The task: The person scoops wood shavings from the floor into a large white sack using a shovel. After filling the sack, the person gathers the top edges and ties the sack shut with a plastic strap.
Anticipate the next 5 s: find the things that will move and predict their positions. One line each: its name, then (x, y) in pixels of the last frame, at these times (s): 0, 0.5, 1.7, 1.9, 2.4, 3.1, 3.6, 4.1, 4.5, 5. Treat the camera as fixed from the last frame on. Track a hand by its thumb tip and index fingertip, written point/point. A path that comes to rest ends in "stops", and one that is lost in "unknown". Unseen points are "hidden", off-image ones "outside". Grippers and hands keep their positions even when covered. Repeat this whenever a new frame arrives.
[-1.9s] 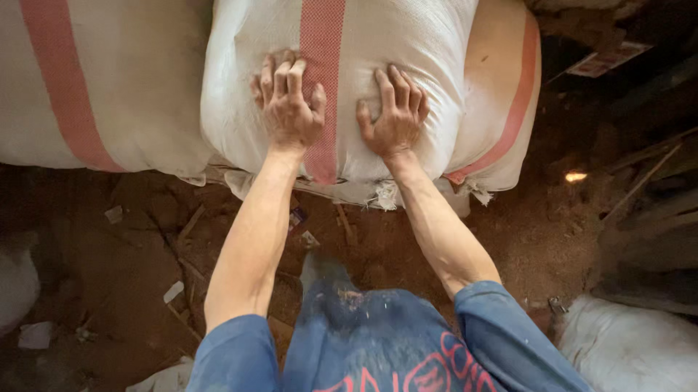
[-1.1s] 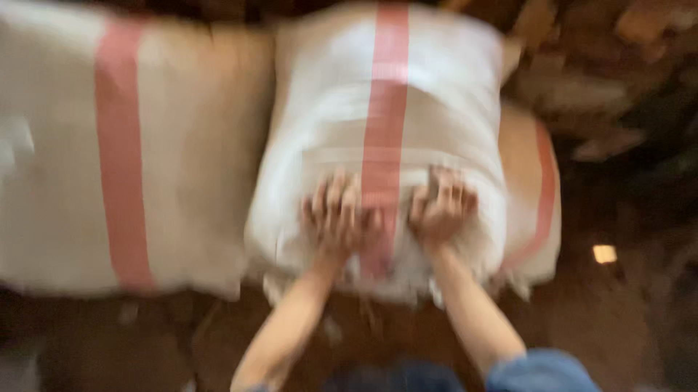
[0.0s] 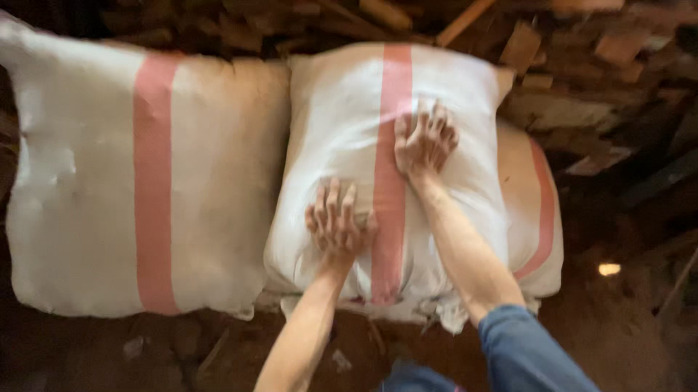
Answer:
closed full white sack with red stripe: (390, 174) (391, 204) stops
left hand: (368, 207)/(350, 184) (356, 243)/(336, 222) outside outside outside outside outside outside outside outside
right hand: (399, 121)/(423, 104) (432, 175)/(455, 146) (474, 381)/(473, 376) (442, 351)/(441, 337) (350, 331)/(344, 325) (293, 343)/(296, 335) outside outside outside outside

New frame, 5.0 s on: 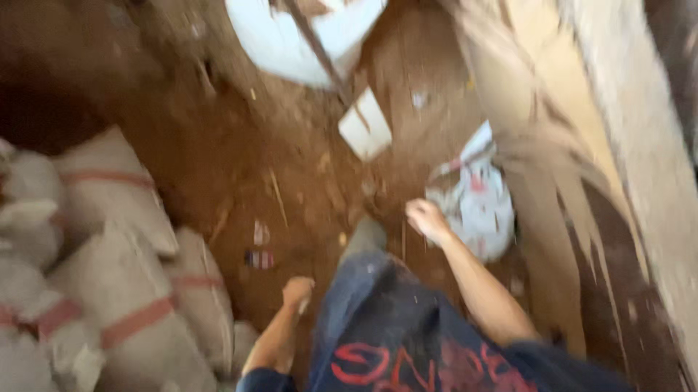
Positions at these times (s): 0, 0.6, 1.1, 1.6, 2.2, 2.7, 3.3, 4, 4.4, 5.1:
shovel with wooden handle and white blade: (333, 76) (333, 76) (328, 79) (357, 69) (240, 56) (270, 121) stops
open white sack of wood shavings: (305, 30) (305, 30) (305, 30) (305, 30) (305, 30) (305, 30) (332, 54) (334, 30) (357, 42) (357, 97)
left hand: (315, 282)/(313, 282) (345, 101)/(347, 108) (376, 97)/(377, 108) (395, 67)/(392, 77) (418, 129)/(416, 135) (362, 25)/(355, 43) (352, 15)/(356, 47) (381, 79)/(375, 79) (395, 94)/(391, 99) (403, 95)/(398, 99)
right hand: (406, 208)/(403, 208) (389, 85)/(386, 86) (284, 26)/(277, 12) (328, 4)/(332, 7) outside (384, 2)/outside outside (401, 49)/(408, 53) (415, 72)/(416, 77) (406, 16)/outside

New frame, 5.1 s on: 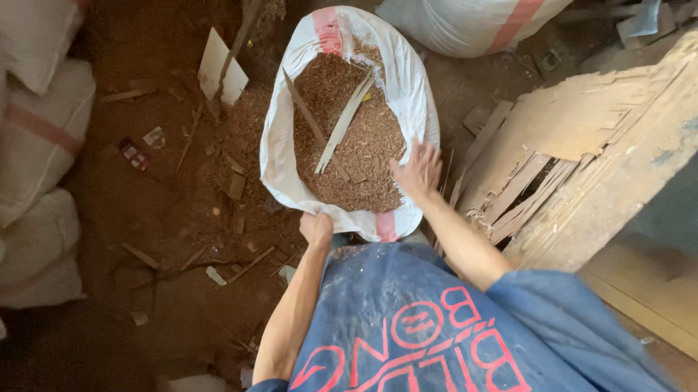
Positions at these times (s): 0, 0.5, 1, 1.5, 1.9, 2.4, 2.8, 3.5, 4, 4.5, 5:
open white sack of wood shavings: (349, 125) (357, 110) (361, 108) (364, 129) (343, 211) (347, 263) (351, 261) (351, 269) (357, 247) (344, 260) (313, 293)
left hand: (322, 215)/(321, 209) (306, 189)/(275, 200) (288, 163)/(262, 160) (319, 184)/(319, 182) (281, 253)/(285, 250) (296, 305)/(292, 295) (282, 302)/(279, 290) (337, 262)/(339, 224) (357, 152)/(357, 149) (313, 210)/(311, 205) (195, 319)/(202, 309)
right hand: (393, 163)/(417, 136) (507, 48)/(502, 50) (380, 214)/(373, 197) (392, 208)/(385, 200) (355, 302)/(355, 298) (352, 338)/(349, 340) (344, 325)/(341, 323) (350, 323)/(346, 319) (350, 330)/(346, 327) (344, 335)/(342, 332) (375, 374)/(375, 379)

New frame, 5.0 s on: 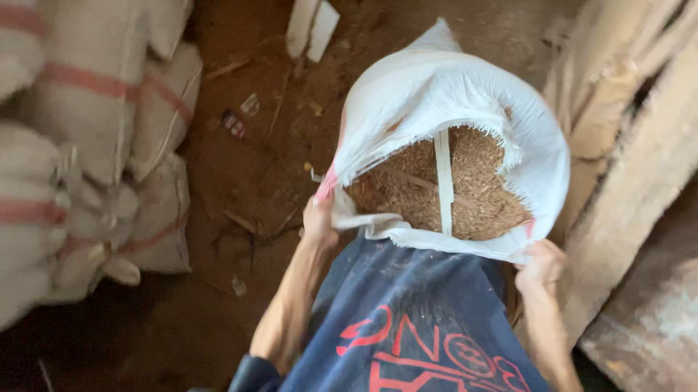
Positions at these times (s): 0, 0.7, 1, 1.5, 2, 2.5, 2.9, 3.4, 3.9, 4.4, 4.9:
open white sack of wood shavings: (447, 158) (309, 121) (328, 111) (331, 106) (344, 117) (327, 103) (336, 117) (298, 127) (300, 144) (305, 133) (273, 188)
left hand: (332, 190)/(336, 184) (277, 200)/(300, 207) (306, 184)/(323, 192) (304, 184)/(312, 191) (396, 251)/(400, 251) (331, 268)/(336, 270) (253, 224)/(256, 227) (234, 157)/(215, 138) (237, 95)/(206, 72) (233, 69)/(243, 72) (178, 128)/(202, 130)
right hand: (531, 247)/(533, 250) (364, 55)/(369, 61) (394, 77)/(394, 62) (397, 129)/(395, 132) (409, 122)/(404, 123) (392, 111)/(389, 105) (392, 125)/(385, 131) (352, 187)/(345, 195) (302, 205)/(296, 213) (329, 201)/(318, 204) (323, 271)/(312, 282)

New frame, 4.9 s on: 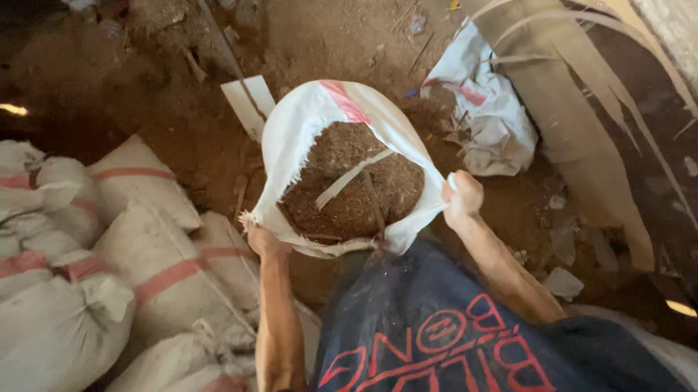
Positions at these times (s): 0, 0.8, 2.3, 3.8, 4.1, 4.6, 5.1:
open white sack of wood shavings: (347, 169) (458, 127) (476, 170) (485, 183) (479, 182) (486, 158) (502, 161)
left hand: (247, 217)/(262, 204) (376, 79)/(378, 88) (439, 230)/(433, 216) (443, 189)/(437, 189) (425, 194)/(421, 193) (417, 161)/(411, 165) (451, 150)/(436, 157)
right hand: (456, 175)/(460, 189) (629, 165)/(636, 175) (581, 235)/(575, 244) (629, 236)/(611, 220) (646, 245)/(633, 234) (668, 151)/(642, 161) outside

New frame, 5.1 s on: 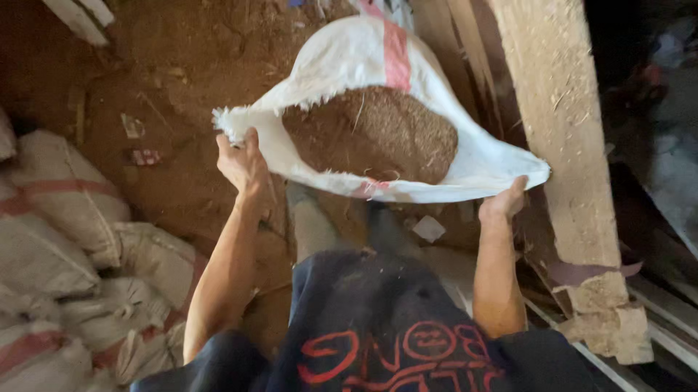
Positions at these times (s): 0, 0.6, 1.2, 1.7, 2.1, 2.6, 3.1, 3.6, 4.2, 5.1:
shovel with wooden handle and white blade: (82, 15) (82, 15) (82, 15) (82, 15) (82, 15) (82, 15) (82, 15) outside (76, 31) (84, 140)
open white sack of wood shavings: (371, 120) (376, 114) (413, 97) (407, 112) stops
left hand: (251, 129)/(237, 134) (236, 106)/(236, 101) (250, 271)/(249, 270) (232, 302)/(231, 299) (139, 283)/(143, 278) outside/(5, 229) outside outside outside outside
right hand: (525, 176)/(511, 168) (401, 106)/(408, 92) (368, 188)/(369, 176) (362, 228)/(367, 225) (272, 220)/(278, 212) (102, 115)/(111, 107) outside outside outside outside

